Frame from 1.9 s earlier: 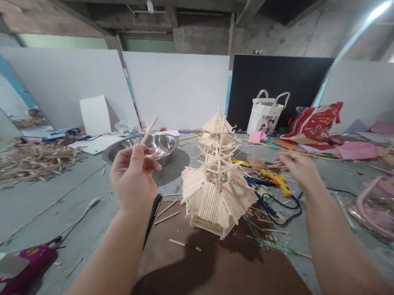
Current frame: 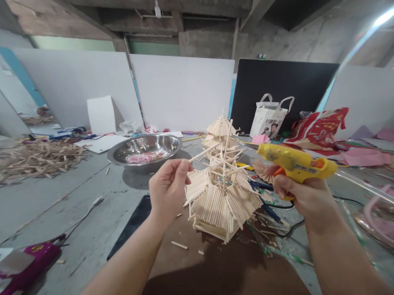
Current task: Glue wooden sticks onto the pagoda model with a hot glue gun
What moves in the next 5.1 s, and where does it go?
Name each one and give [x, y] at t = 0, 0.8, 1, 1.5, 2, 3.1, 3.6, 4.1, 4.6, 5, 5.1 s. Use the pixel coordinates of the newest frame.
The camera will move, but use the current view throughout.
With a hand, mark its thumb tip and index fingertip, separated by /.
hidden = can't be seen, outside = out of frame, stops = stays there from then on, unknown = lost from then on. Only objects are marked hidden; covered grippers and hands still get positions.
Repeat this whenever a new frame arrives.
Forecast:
yellow hot glue gun: [297, 164] [291, 180] [283, 183] [277, 193] [293, 181] [289, 178] stops
thin wooden stick: [203, 153] [239, 187] [238, 190] [229, 179] [221, 169] [225, 166] stops
left hand: [188, 165]/[191, 168] [220, 191]/[223, 192] [224, 188]/[225, 189] [240, 200]/[243, 197] [220, 183]/[222, 189] [213, 181]/[215, 183] [212, 181]/[215, 184] [211, 179]/[214, 189] [211, 179]/[213, 192] [211, 179]/[213, 190] [211, 179]/[213, 189]
right hand: [276, 176]/[275, 172] [260, 187]/[262, 178] [251, 193]/[254, 184] [245, 200]/[243, 194] [269, 195]/[265, 184] [274, 185]/[272, 186] [273, 185]/[273, 187] unknown

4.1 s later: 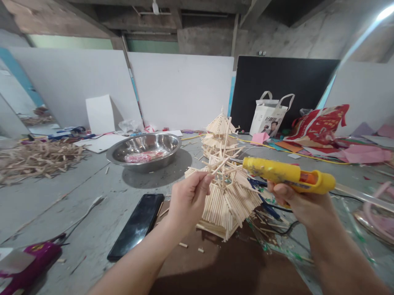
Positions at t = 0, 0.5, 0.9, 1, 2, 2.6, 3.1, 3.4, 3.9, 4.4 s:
yellow hot glue gun: [288, 175] [290, 175] [289, 175] [288, 176] hidden [265, 156] [226, 153] stops
thin wooden stick: [223, 165] [223, 165] [223, 165] [223, 165] [222, 167] [197, 149] [192, 147] stops
left hand: [209, 178]/[212, 188] [209, 178]/[212, 191] [209, 178]/[211, 189] [209, 178]/[212, 188] [210, 179]/[208, 179] [184, 163]/[186, 163] [181, 161]/[184, 159] [182, 160]/[183, 164] stops

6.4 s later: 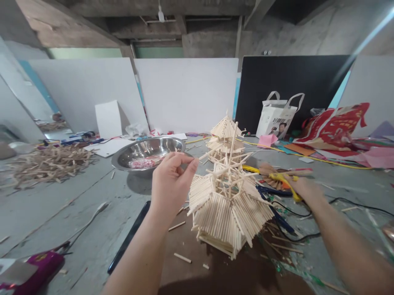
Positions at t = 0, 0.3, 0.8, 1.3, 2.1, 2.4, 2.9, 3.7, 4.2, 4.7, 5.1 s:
thin wooden stick: [206, 157] [209, 159] [209, 164] [213, 165] stops
left hand: [197, 163]/[195, 167] [199, 167]/[199, 172] [199, 169]/[199, 176] [202, 169]/[201, 177] stops
right hand: [285, 176]/[292, 183] [281, 158]/[282, 163] [243, 153]/[239, 153] [254, 150]/[250, 148] [248, 153]/[245, 150] [247, 153]/[244, 151] [245, 155]/[243, 152] stops

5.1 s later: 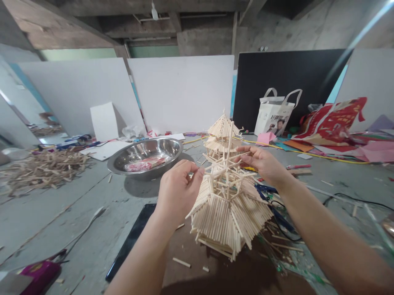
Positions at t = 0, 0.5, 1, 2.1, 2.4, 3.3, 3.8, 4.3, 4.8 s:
right hand: [241, 155]/[238, 151] [248, 150]/[243, 153] stops

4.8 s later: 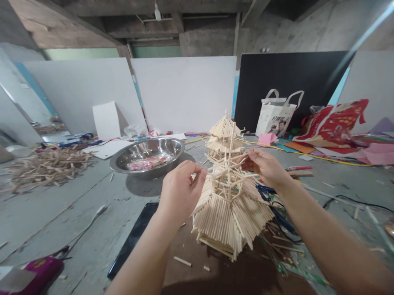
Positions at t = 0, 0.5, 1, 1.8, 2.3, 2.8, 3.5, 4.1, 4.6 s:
left hand: [203, 171]/[201, 181] [203, 171]/[201, 181] [204, 171]/[201, 181] [199, 162]/[202, 176] [198, 162]/[201, 176] [195, 163]/[190, 174] [205, 172]/[204, 174] [199, 174]/[199, 178] [202, 183]/[200, 185]
right hand: [248, 152]/[244, 156] [248, 151]/[244, 155] [248, 152]/[245, 155] [248, 151]/[242, 154] [248, 152]/[242, 155] [253, 150]/[246, 151] [266, 216]/[260, 201] [267, 202]/[255, 191] [265, 184]/[258, 182]

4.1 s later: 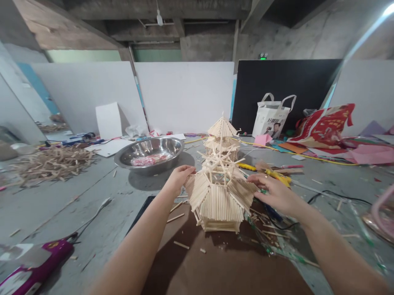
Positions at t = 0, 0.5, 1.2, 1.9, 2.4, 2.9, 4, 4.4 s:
yellow hot glue gun: [279, 177] [279, 177] hidden hidden hidden [278, 179] [291, 167] [305, 155]
thin wooden stick: hidden hidden hidden hidden hidden [184, 165] [200, 160] [216, 174]
left hand: [197, 168]/[197, 172] [200, 175]/[198, 178] [177, 192]/[177, 192] [177, 205]/[177, 203] [175, 192]/[177, 194] [183, 168]/[184, 167] [191, 171]/[191, 178] [205, 182]/[206, 190]
right hand: [256, 192]/[247, 183] [256, 178]/[250, 176] [265, 172]/[263, 174] [263, 175]/[261, 178] [265, 174]/[263, 177] [278, 179]/[281, 181] unknown

